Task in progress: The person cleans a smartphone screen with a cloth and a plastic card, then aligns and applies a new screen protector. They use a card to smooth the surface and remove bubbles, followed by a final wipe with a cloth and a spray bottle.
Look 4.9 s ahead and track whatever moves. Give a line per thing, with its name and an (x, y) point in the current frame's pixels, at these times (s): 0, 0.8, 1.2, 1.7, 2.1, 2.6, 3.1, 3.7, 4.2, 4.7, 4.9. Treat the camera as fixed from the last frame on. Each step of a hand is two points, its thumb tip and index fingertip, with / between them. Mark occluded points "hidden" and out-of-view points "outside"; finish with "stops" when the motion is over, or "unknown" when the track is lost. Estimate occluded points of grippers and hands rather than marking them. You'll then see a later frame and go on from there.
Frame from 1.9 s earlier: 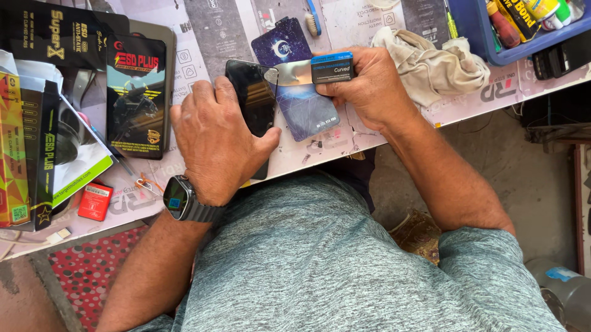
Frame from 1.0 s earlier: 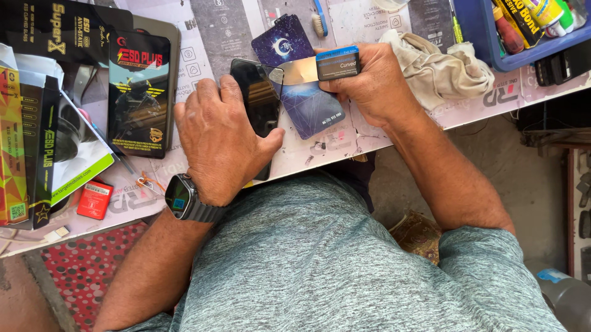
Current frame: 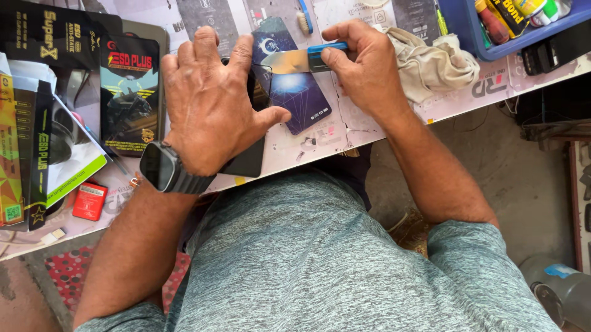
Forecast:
metal pry blade with blue and black handle: (311, 59) (396, 19) stops
left hand: (283, 119)/(242, 35) (273, 162)/(207, 110) (268, 162)/(214, 120) (267, 164)/(214, 118) (266, 166)/(214, 120) (266, 167)/(213, 119) (267, 165)/(213, 119) (266, 164)/(214, 118) (263, 169)/(214, 117) unknown
right hand: (330, 52)/(328, 37) (302, 79)/(299, 57) (299, 68)/(298, 60) (300, 65)/(300, 57) (298, 62)/(299, 53) (296, 62)/(297, 53) (297, 68)/(303, 64) stops

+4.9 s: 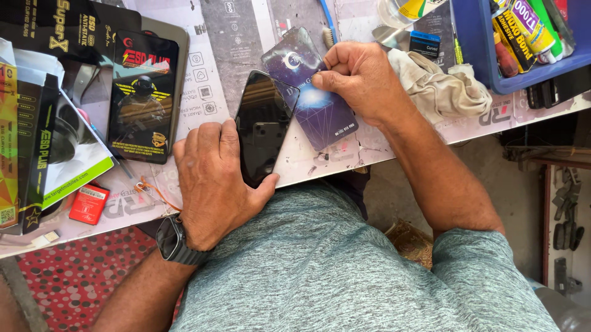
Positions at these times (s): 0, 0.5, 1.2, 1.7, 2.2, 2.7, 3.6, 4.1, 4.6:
black smartphone: (262, 129) (262, 130) (263, 129) (263, 122) (261, 116) (259, 134) (260, 109) stops
purple plastic card with moon logo: (309, 89) (307, 88) (308, 93) (306, 92) (307, 89) (311, 95) (315, 56) (317, 62) (316, 64)
left hand: (274, 179)/(232, 122) (274, 179)/(232, 122) (274, 177)/(233, 120) (282, 160)/(233, 123) (276, 156)/(232, 110) (259, 143)/(274, 115) (228, 55)/(288, 78) (232, 51)/(292, 89) (235, 52)/(291, 88)
right hand: (314, 79)/(321, 76) (312, 78)/(318, 75) (315, 85)/(320, 84) (316, 90)/(323, 84) (318, 90)/(324, 82) (325, 95)/(320, 85) (319, 52)/(313, 40) (321, 58)/(319, 52) (319, 58)/(312, 48)

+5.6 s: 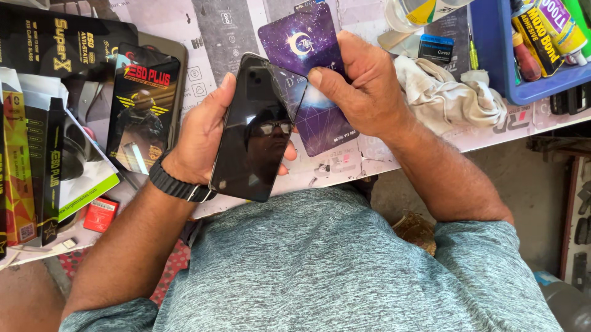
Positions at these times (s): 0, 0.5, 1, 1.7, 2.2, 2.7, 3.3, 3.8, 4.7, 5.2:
purple plastic card with moon logo: (307, 79) (307, 78) (311, 79) (310, 80) (313, 78) (319, 88) stops
left hand: (224, 75)/(282, 99) (223, 73)/(280, 100) (229, 75)/(283, 96) (233, 76)/(289, 94) (237, 80)/(293, 104) (240, 84)/(296, 106) (237, 82)/(292, 104) (240, 81)/(293, 109) (239, 77)/(294, 110) (238, 76)/(291, 109)
right hand: (314, 75)/(307, 63) (314, 71)/(307, 59) (314, 71)/(304, 57) (313, 74)/(306, 63) (319, 70)/(307, 56) (322, 66)/(307, 48) (315, 61)/(305, 44) (316, 62)/(309, 49) (317, 60)/(309, 48) (315, 54)/(310, 48)

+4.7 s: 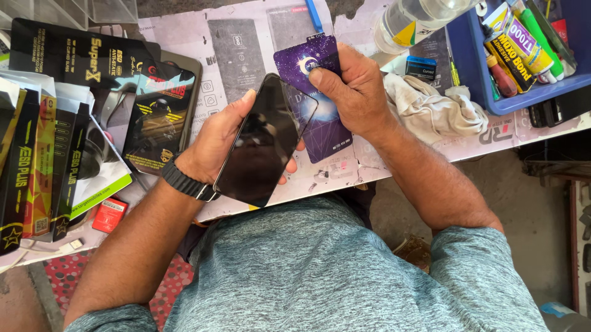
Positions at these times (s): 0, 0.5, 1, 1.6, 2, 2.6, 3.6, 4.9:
black smartphone: (264, 141) (266, 140) (265, 142) (261, 131) (260, 130) (261, 131) (266, 141) (267, 144)
purple plastic card with moon logo: (313, 98) (313, 97) (312, 99) (306, 85) (305, 84) (304, 82) (313, 97) (314, 95)
left hand: (247, 88)/(294, 119) (247, 89)/(292, 118) (247, 91)/(292, 122) (235, 83)/(285, 106) (233, 81)/(281, 106) (240, 82)/(284, 115) (246, 88)/(286, 121) (253, 91)/(298, 119)
right hand: (314, 74)/(307, 65) (313, 70)/(308, 66) (313, 74)/(307, 69) (322, 82)/(319, 83) (321, 82)/(318, 83) (320, 82)/(321, 85) (309, 76)/(306, 62) (308, 76)/(302, 64)

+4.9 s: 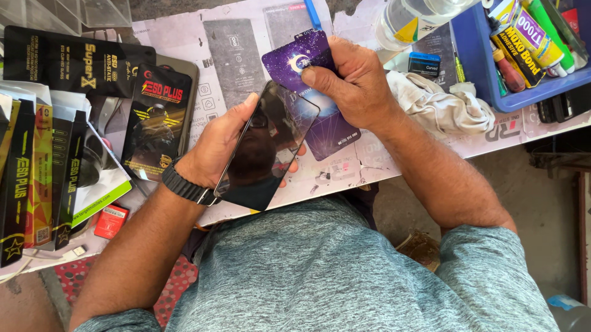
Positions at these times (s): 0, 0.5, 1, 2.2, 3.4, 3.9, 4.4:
black smartphone: (265, 147) (265, 149) (268, 153) (255, 128) (257, 138) (264, 142) (265, 146)
purple plastic card with moon logo: (312, 95) (312, 95) (309, 99) (282, 63) (284, 72) (296, 79) (301, 83)
left hand: (250, 93)/(297, 119) (254, 97)/(295, 118) (259, 99)/(301, 116) (221, 76)/(278, 106) (234, 84)/(286, 109) (245, 92)/(293, 112) (253, 94)/(301, 117)
right hand: (306, 75)/(299, 63) (305, 78)/(300, 70) (301, 84)/(299, 78) (314, 74)/(309, 76) (313, 82)/(309, 82) (310, 63)/(305, 56) (303, 58)/(302, 50)

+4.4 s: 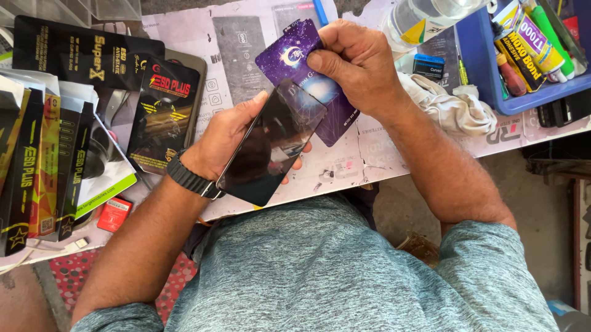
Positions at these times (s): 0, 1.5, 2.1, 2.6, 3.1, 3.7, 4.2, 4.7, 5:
black smartphone: (271, 143) (272, 144) (272, 142) (272, 141) (273, 141) (264, 121) stops
purple plastic card with moon logo: (307, 83) (297, 88) (294, 91) (293, 92) (289, 89) (274, 68) stops
left hand: (261, 92)/(307, 116) (263, 96)/(304, 126) (264, 98)/(304, 129) (264, 96)/(305, 123) (262, 96)/(304, 117) (235, 74)/(291, 95) (229, 72)/(285, 90) (231, 75)/(285, 94) (232, 77)/(286, 95)
right hand: (311, 59)/(310, 51) (299, 65)/(298, 59) (295, 70)/(294, 63) (293, 70)/(294, 64) (302, 63)/(297, 62) (318, 86)/(314, 71) (315, 87)/(312, 69) (315, 91)/(311, 70) (314, 92)/(312, 71)

